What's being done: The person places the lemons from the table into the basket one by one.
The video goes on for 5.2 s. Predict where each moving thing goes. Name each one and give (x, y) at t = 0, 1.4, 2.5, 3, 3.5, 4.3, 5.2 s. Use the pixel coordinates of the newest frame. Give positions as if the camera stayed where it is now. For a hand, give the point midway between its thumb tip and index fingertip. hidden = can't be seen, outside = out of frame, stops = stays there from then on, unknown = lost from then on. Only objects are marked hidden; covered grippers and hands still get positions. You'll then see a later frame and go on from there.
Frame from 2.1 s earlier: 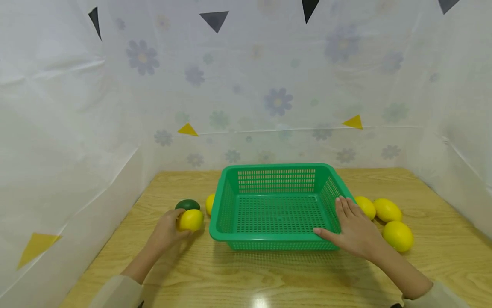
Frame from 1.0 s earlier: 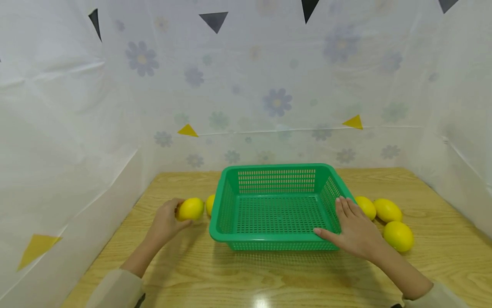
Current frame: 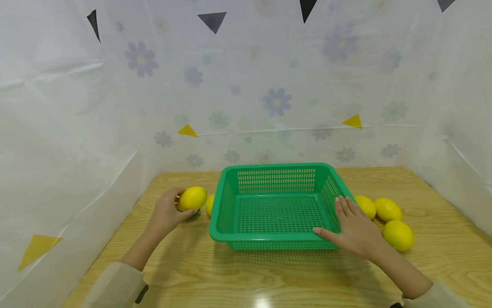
yellow lemon: (193, 198) (223, 193) (245, 206) (250, 213) (256, 220) (257, 227) (250, 228)
left hand: (193, 201) (223, 195) (245, 207) (251, 214) (257, 220) (256, 228) (251, 206)

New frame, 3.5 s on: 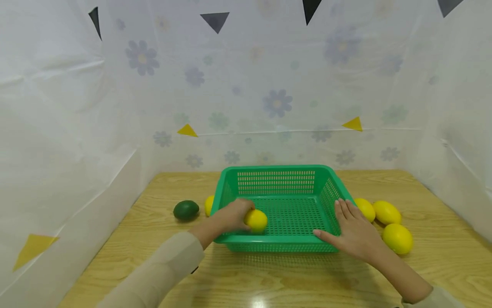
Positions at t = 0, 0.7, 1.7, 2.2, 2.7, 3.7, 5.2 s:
yellow lemon: (255, 221) (256, 228) (249, 229) stops
left hand: (256, 221) (256, 229) (251, 207) (232, 195) (220, 191) (201, 202) (187, 210)

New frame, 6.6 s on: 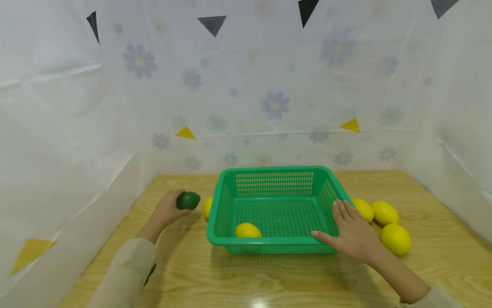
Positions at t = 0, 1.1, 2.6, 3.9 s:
dark green lime: (188, 201) (196, 185) (221, 177) (249, 200)
left hand: (189, 201) (197, 186) (223, 177) (251, 202)

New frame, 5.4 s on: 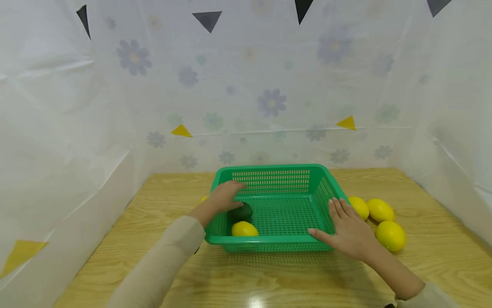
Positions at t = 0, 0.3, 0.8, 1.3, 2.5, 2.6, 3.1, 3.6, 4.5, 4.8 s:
left hand: (248, 196) (241, 188) (226, 181) (215, 181) (207, 197) (207, 199) (210, 204) stops

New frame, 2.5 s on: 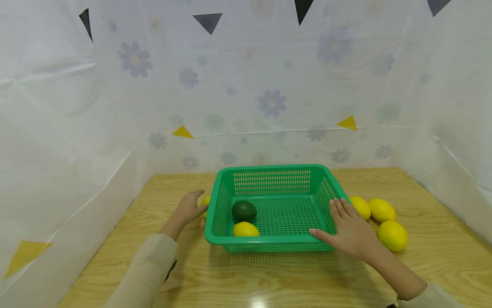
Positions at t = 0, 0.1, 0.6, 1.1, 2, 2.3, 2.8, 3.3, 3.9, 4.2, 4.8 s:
yellow lemon: (206, 205) (206, 205) (208, 204) (208, 204) (207, 206) (205, 204) (204, 200) (201, 195) (200, 188) (200, 187) (202, 182)
left hand: (208, 198) (209, 199) (212, 205) (212, 205) (211, 207) (209, 204) (206, 199) (204, 195) (203, 189) (204, 186) (205, 181)

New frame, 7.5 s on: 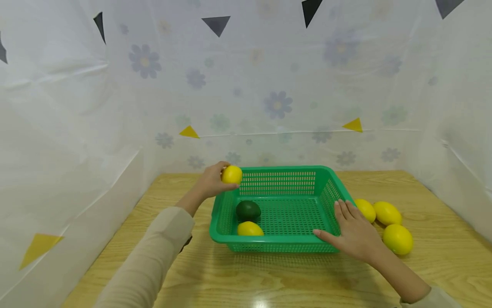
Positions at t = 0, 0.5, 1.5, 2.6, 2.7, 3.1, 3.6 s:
yellow lemon: (232, 175) (238, 176) (249, 178) (264, 188) (266, 189) (272, 195) (279, 203)
left hand: (237, 176) (242, 176) (255, 178) (270, 187) (271, 189) (278, 196) (284, 205)

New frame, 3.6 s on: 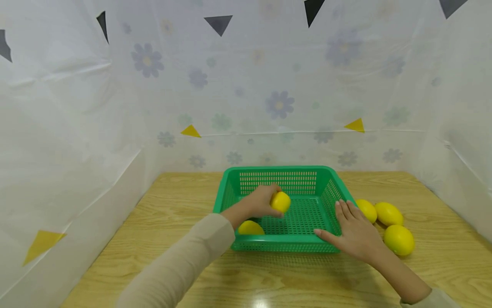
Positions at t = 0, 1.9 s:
yellow lemon: (280, 203) (284, 224)
left hand: (285, 204) (289, 224)

